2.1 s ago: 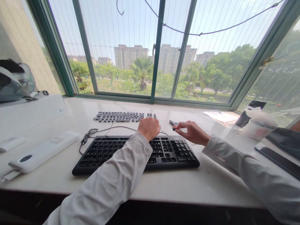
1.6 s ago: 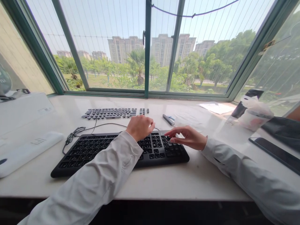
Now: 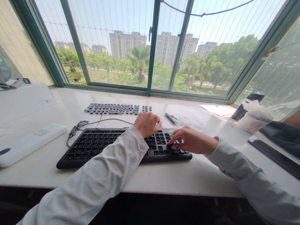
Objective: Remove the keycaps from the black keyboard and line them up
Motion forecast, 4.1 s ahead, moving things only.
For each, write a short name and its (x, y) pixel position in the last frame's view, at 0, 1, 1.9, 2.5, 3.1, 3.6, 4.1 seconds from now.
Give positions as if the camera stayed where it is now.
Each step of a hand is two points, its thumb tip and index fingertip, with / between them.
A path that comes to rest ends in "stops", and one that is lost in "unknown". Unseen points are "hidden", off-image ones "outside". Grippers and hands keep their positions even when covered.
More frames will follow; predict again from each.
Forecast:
left hand: (161, 121)/(156, 124) (163, 123)/(158, 125) (171, 145)/(168, 143) (172, 147)/(169, 146) (171, 147)/(171, 147) (160, 126)/(158, 126) (149, 121)/(146, 121)
right hand: (173, 148)/(167, 146) (171, 149)/(169, 145) (172, 149)/(170, 146) (172, 149)/(171, 146) (172, 148)/(172, 147) (171, 145)/(172, 145) (172, 126)/(173, 127)

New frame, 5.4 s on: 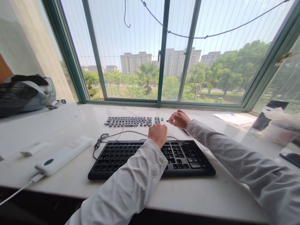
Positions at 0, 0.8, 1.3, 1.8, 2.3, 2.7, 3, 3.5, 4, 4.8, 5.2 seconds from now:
small black keycap: (168, 121) (191, 144) (190, 147) (188, 153) stops
left hand: (167, 131)/(164, 132) (189, 145)/(189, 143) (190, 150)/(187, 148) (185, 153)/(186, 154) unknown
right hand: (169, 121)/(170, 123) (192, 146)/(190, 147) (191, 148)/(188, 149) (189, 154)/(187, 152) (190, 155)/(188, 155) (195, 159)/(189, 158) (194, 160)/(188, 161) (193, 156)/(188, 155) (179, 128)/(179, 131) (162, 119)/(165, 118) (163, 119)/(166, 120)

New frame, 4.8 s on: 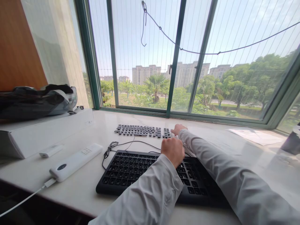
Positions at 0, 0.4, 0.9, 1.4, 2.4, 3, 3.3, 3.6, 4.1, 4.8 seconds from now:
small black keycap: (173, 130) (173, 130) (195, 154) (200, 159) (200, 168) (200, 169) stops
left hand: (182, 146)/(178, 147) (180, 144)/(176, 145) (193, 154)/(194, 148) (199, 162)/(200, 158) (199, 170)/(199, 169) (200, 170)/(197, 169) (199, 170)/(198, 171) (198, 170)/(200, 172) (202, 172)/(195, 172) (205, 175)/(194, 174)
right hand: (172, 130)/(175, 129) (174, 131)/(177, 132) (196, 154)/(197, 158) (200, 159)/(202, 164) (202, 168)/(199, 167) (201, 169)/(198, 167) (201, 170)/(199, 168) (201, 171)/(199, 168) (209, 175)/(209, 176) (209, 178)/(208, 178)

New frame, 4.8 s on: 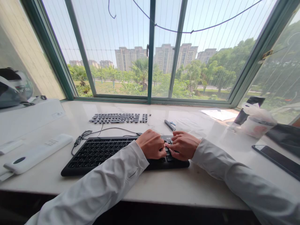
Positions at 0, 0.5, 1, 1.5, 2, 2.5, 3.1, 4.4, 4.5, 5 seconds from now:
small black keycap: (150, 115) (150, 115) (150, 115) (150, 115) (150, 115) (160, 122) (160, 133) (164, 141) stops
left hand: (166, 148)/(159, 149) (159, 135)/(156, 138) (159, 135)/(157, 138) (155, 132)/(151, 135) (154, 132)/(151, 135) (154, 130)/(151, 132) (160, 133)/(160, 133) (158, 141)/(164, 143) (157, 141)/(164, 143) (155, 141)/(164, 142)
right hand: (170, 150)/(171, 151) (170, 147)/(168, 150) (171, 130)/(170, 133) (151, 115)/(152, 113) (149, 116)/(149, 114) (160, 123)/(159, 122) (166, 137)/(162, 136) (166, 142)/(162, 138) (166, 142)/(163, 139) (166, 142)/(164, 141)

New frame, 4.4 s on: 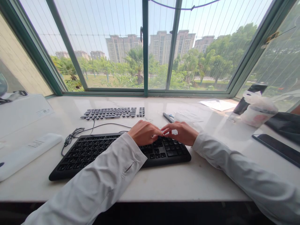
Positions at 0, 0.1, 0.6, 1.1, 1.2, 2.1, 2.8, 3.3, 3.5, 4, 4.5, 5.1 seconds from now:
left hand: (156, 135)/(164, 137) (155, 135)/(163, 136) (153, 135)/(163, 136) (154, 135)/(163, 137) (154, 135)/(164, 137) (158, 137)/(158, 140) (157, 138)/(156, 140) (151, 127)/(156, 127) (150, 126)/(154, 127) stops
right hand: (165, 135)/(161, 132) (165, 135)/(162, 132) (165, 136)/(164, 135) (166, 135)/(165, 135) (166, 135)/(167, 134) (171, 139)/(170, 142) (172, 142)/(169, 143) (173, 122)/(175, 123) (171, 129)/(166, 125) (173, 133)/(167, 136) (173, 133)/(169, 139) (174, 133)/(170, 140)

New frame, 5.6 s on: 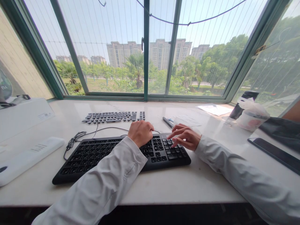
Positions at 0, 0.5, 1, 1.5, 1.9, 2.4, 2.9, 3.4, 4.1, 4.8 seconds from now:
small black keycap: hidden hidden hidden hidden hidden hidden hidden (149, 117) (162, 150) (163, 156)
left hand: (150, 130)/(154, 130) (150, 130)/(154, 131) (150, 129)/(154, 131) (149, 129)/(153, 130) (137, 123)/(140, 122) (141, 123)/(140, 123) (145, 120)/(144, 118) (150, 118)/(150, 118) (164, 155)/(160, 152) (159, 155)/(162, 156)
right hand: (173, 139)/(171, 148) (174, 139)/(178, 151) (173, 136)/(170, 148) (174, 140)/(170, 152) (176, 135)/(174, 150) (176, 124)/(177, 136) (175, 127)/(177, 137) (177, 126)/(177, 137) (164, 152)/(161, 149) (165, 157)/(164, 156)

